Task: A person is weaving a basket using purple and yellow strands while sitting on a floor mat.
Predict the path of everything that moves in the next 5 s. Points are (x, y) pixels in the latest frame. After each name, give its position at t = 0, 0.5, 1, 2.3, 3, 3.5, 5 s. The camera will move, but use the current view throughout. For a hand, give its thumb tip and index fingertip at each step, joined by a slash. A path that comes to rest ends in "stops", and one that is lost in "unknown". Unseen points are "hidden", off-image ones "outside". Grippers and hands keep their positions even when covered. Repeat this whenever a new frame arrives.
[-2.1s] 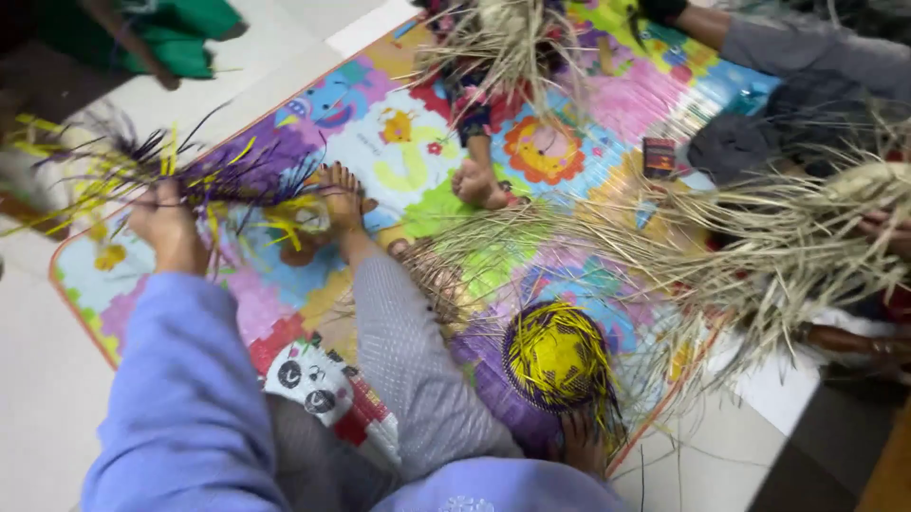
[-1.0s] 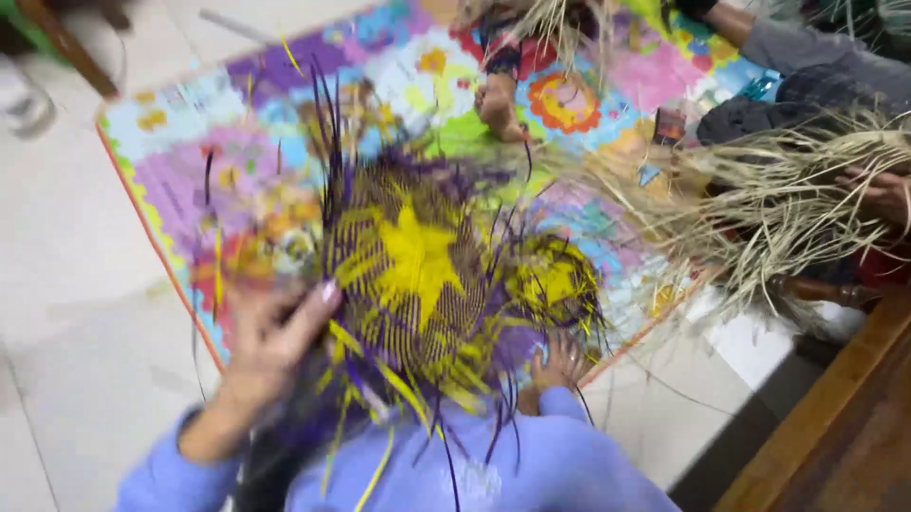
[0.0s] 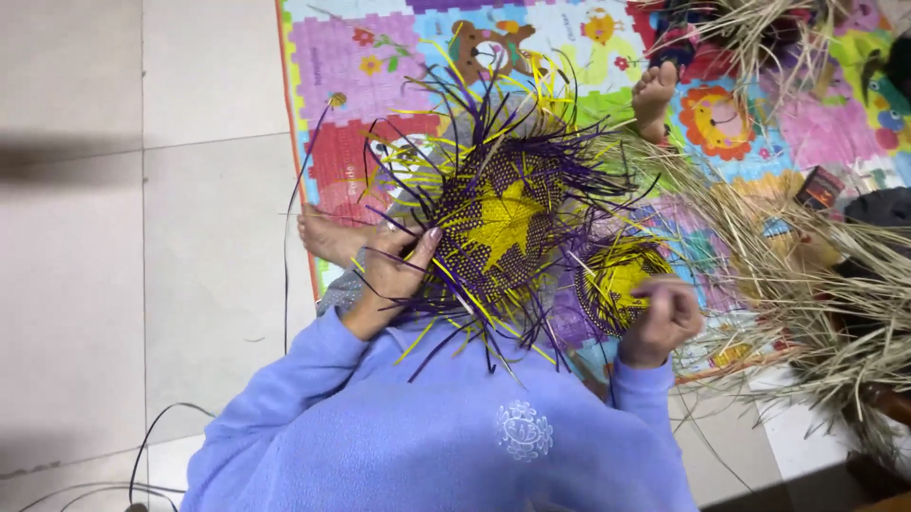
large purple and yellow woven basket: (501, 222) (513, 226) (516, 236) (514, 237) (512, 237) (514, 229) (512, 226)
left hand: (436, 235)/(434, 243) (439, 243)/(435, 251) (442, 238)/(436, 249) (432, 243)/(428, 246) (424, 249)/(422, 248) (417, 248)/(422, 245) (423, 256)/(425, 255)
right hand: (653, 284)/(637, 300) (455, 264)/(459, 251) (458, 269)/(457, 265) (434, 287)/(424, 281) (421, 284)/(410, 282) (450, 260)/(450, 239) (444, 236)/(427, 239)

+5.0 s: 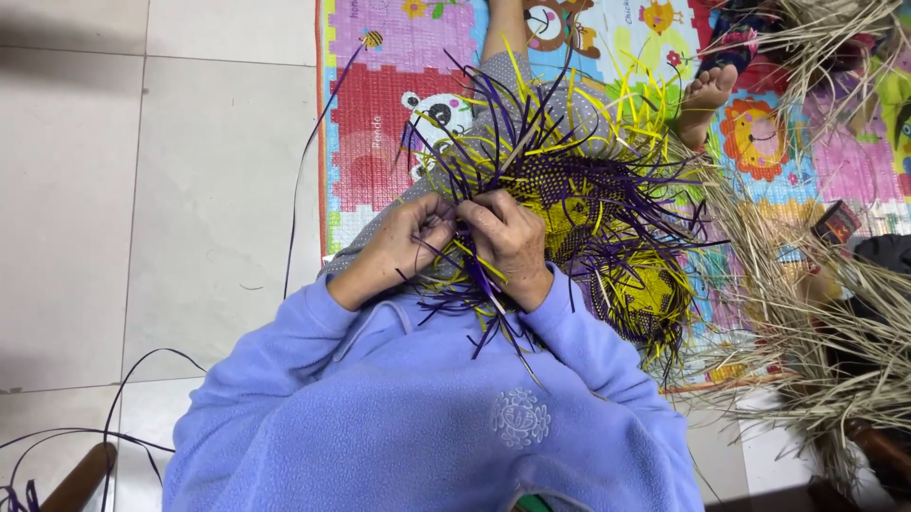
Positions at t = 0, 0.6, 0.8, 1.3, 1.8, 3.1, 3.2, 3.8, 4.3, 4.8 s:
right hand: (475, 211)/(457, 212) (466, 261)/(457, 252) (459, 280)/(454, 257) (465, 261)/(465, 245) (467, 249)/(462, 230) (492, 246)/(495, 212) (493, 253)/(496, 232) (470, 233)/(471, 209) (465, 240)/(463, 233) (465, 230)/(463, 227)

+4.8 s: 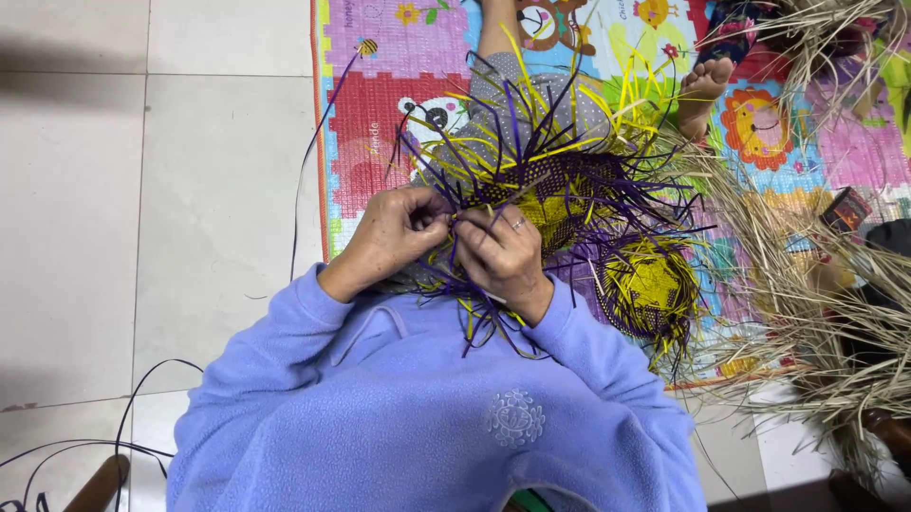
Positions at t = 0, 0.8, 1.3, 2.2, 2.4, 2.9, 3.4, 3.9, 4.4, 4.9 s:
left hand: (443, 224)/(440, 225) (441, 225)/(439, 225) (441, 225)/(442, 223) (444, 227)/(444, 224) (442, 229)/(442, 228) (444, 221)/(437, 220) (449, 217)/(446, 217) (447, 213)/(447, 218) (451, 209)/(454, 212) (454, 215)/(453, 211)
right hand: (458, 231)/(457, 228) (459, 234)/(459, 216) (462, 213)/(468, 213) (498, 243)/(496, 241) (470, 234)/(466, 225) (449, 194)/(454, 194) (457, 207)/(458, 199) (459, 196)/(458, 196) (465, 220)/(459, 216) (465, 201)/(470, 195)

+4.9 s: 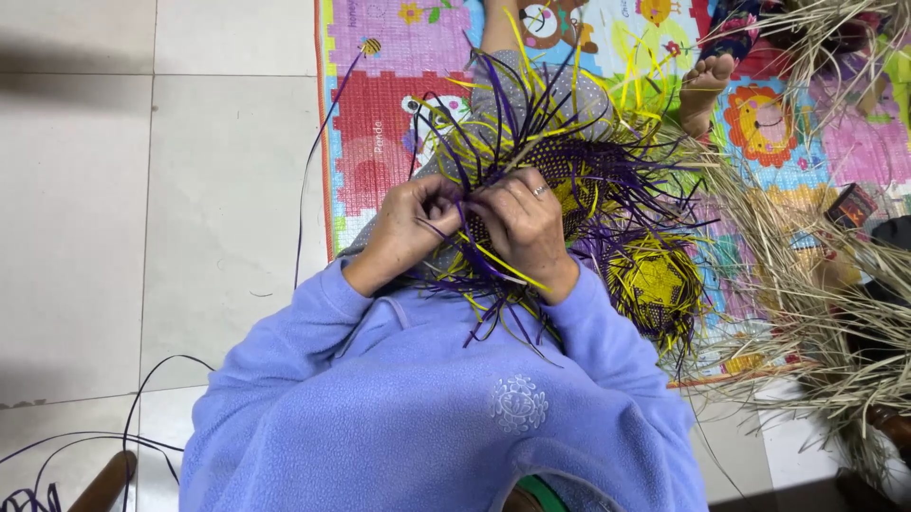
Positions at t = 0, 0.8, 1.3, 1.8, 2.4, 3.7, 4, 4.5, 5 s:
large purple and yellow woven basket: (552, 196) (557, 199) (539, 204) (534, 218) (548, 202) (541, 205) (552, 204) stops
left hand: (457, 213)/(457, 208) (461, 204)/(464, 203) (466, 208)/(461, 197) (458, 215)/(442, 184) (470, 216)/(459, 204) (443, 213)/(453, 212) (446, 218)/(448, 219) (447, 217)/(454, 214) (449, 213)/(454, 210)
right hand: (468, 197)/(473, 192) (477, 201)/(474, 204) (538, 339)/(503, 318) (544, 465)/(549, 439) (477, 217)/(470, 197) (492, 325)/(489, 291) (460, 218)/(454, 196) (461, 198)/(452, 199) (457, 231)/(457, 228)

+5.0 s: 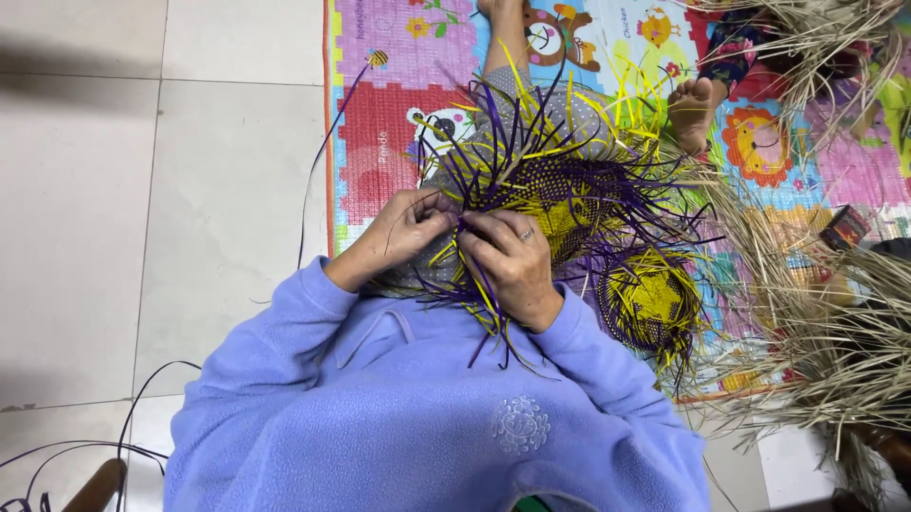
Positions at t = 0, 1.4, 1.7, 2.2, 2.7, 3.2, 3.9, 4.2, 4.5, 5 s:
right hand: (461, 240)/(461, 237) (468, 237)/(460, 224) (465, 230)/(455, 211) (466, 208)/(460, 207) (461, 227)/(459, 226) (464, 241)/(457, 235) (467, 244)/(456, 225) stops

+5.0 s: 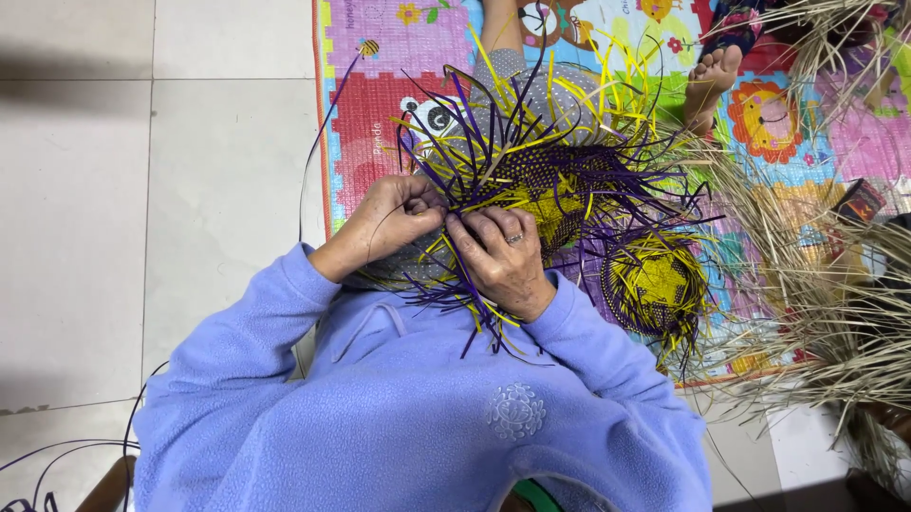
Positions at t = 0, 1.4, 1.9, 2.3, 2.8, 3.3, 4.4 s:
large purple and yellow woven basket: (535, 202) (533, 208) (534, 202) (536, 201) (536, 204) (539, 204) (536, 222)
left hand: (443, 217)/(436, 219) (443, 220)/(443, 218) (441, 217)/(438, 219) (442, 215)/(437, 220) (444, 217)/(438, 219) (446, 218)/(441, 219) (460, 218)/(458, 216)
right hand: (457, 234)/(444, 217) (476, 237)/(471, 217) (453, 226)/(455, 201) (455, 229)/(452, 209) (459, 204)/(463, 204) (461, 204)/(466, 206) (597, 333)/(583, 342)

